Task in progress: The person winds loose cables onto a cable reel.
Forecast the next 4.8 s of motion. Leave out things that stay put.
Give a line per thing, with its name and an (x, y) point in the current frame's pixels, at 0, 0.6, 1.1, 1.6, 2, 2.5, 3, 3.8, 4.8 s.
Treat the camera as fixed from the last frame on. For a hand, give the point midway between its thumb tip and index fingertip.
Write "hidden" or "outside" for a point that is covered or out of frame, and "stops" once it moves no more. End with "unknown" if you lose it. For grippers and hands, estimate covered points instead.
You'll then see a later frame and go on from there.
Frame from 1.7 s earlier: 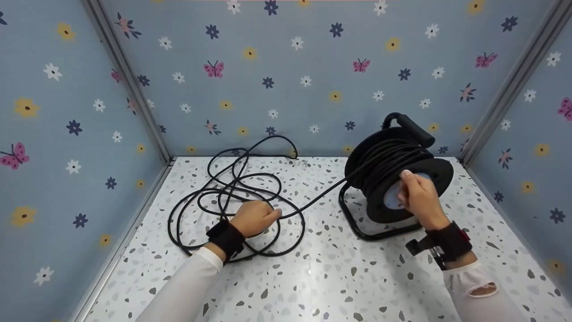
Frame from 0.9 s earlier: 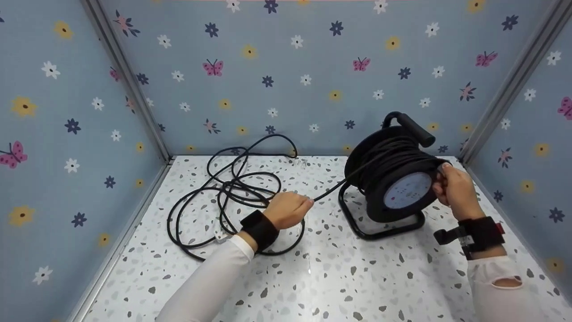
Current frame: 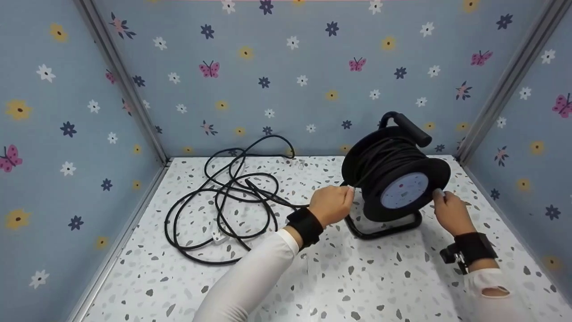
left hand: (341, 192) (316, 191) (241, 177) (215, 149) (215, 172) (232, 203) (252, 209) (278, 207) (322, 192)
right hand: (430, 192) (426, 196) (423, 200) (421, 201) (416, 201) (405, 208) (390, 211) (371, 219) (371, 194)

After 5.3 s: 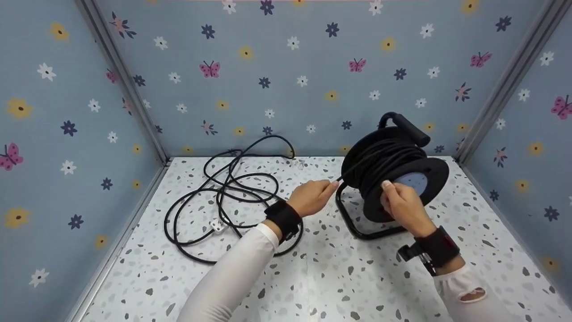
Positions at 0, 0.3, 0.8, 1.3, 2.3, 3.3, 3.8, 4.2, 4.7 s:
left hand: (325, 187) (291, 196) (248, 208) (204, 162) (232, 197) (287, 195) (313, 193) (335, 191) (350, 183)
right hand: (378, 188) (378, 188) (377, 189) (376, 191) (404, 170) (436, 180) (428, 194) (413, 206) (399, 215)

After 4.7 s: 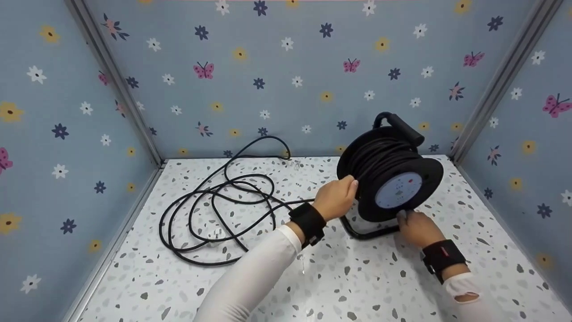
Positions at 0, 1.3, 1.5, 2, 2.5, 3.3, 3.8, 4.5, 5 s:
left hand: (346, 183) (226, 203) (203, 167) (182, 172) (183, 197) (204, 206) (223, 211) (252, 209) (275, 205)
right hand: (394, 214) (388, 216) (388, 216) (387, 216) (386, 214) (372, 218) (363, 217) (363, 202) (377, 185)

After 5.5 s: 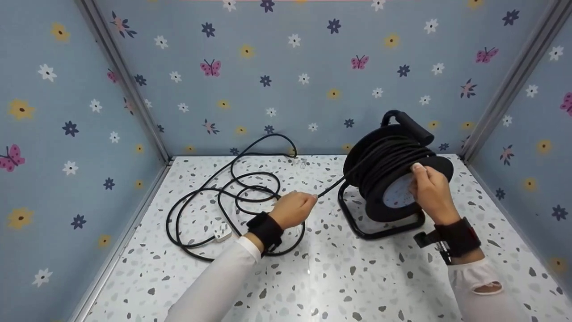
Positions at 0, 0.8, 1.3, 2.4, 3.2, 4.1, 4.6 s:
black cable with white plug: (238, 197) (238, 198) (238, 197) (251, 201) (240, 198) (241, 199) (245, 188)
left hand: (304, 198) (333, 185) (353, 176) (265, 177) (203, 167) (221, 191) (245, 196)
right hand: (408, 169) (436, 168) (444, 178) (442, 179) (441, 181) (426, 201) (408, 212)

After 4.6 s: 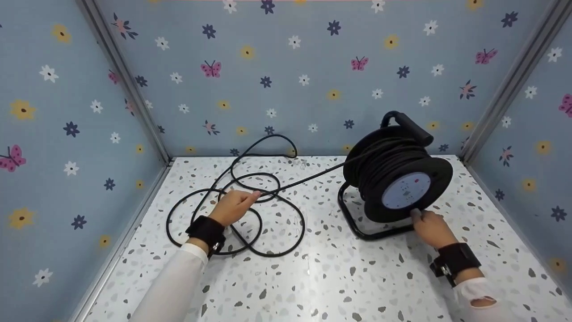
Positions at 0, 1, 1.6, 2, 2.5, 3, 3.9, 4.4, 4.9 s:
black cable with white plug: (245, 189) (238, 198) (239, 199) (237, 197) (238, 198) (239, 198) (247, 196) (244, 200) (253, 192)
left hand: (245, 197) (285, 199) (314, 190) (332, 183) (353, 174) (333, 171) (263, 182) (229, 161) (251, 192)
right hand: (408, 213) (375, 220) (367, 210) (371, 200) (383, 186) (387, 183) (388, 183) (385, 184) (403, 171)

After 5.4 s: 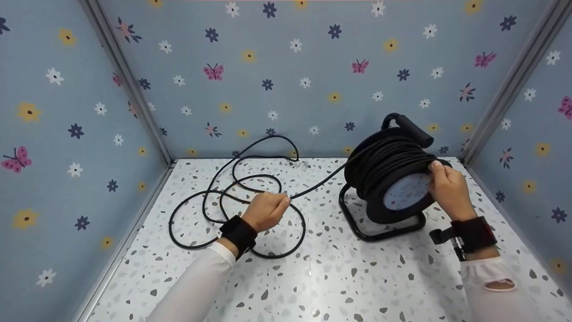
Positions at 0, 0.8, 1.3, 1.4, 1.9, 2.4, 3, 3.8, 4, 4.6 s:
black cable with white plug: (241, 199) (241, 200) (244, 200) (244, 199) (242, 200) (247, 201) (248, 201) (253, 191) (254, 191) (248, 200)
left hand: (277, 200) (318, 194) (332, 187) (332, 187) (292, 207) (230, 182) (227, 171) (255, 201) (260, 202) (286, 205)
right hand: (426, 168) (443, 184) (436, 192) (436, 191) (434, 193) (433, 194) (431, 198) (399, 216) (394, 217) (376, 221)

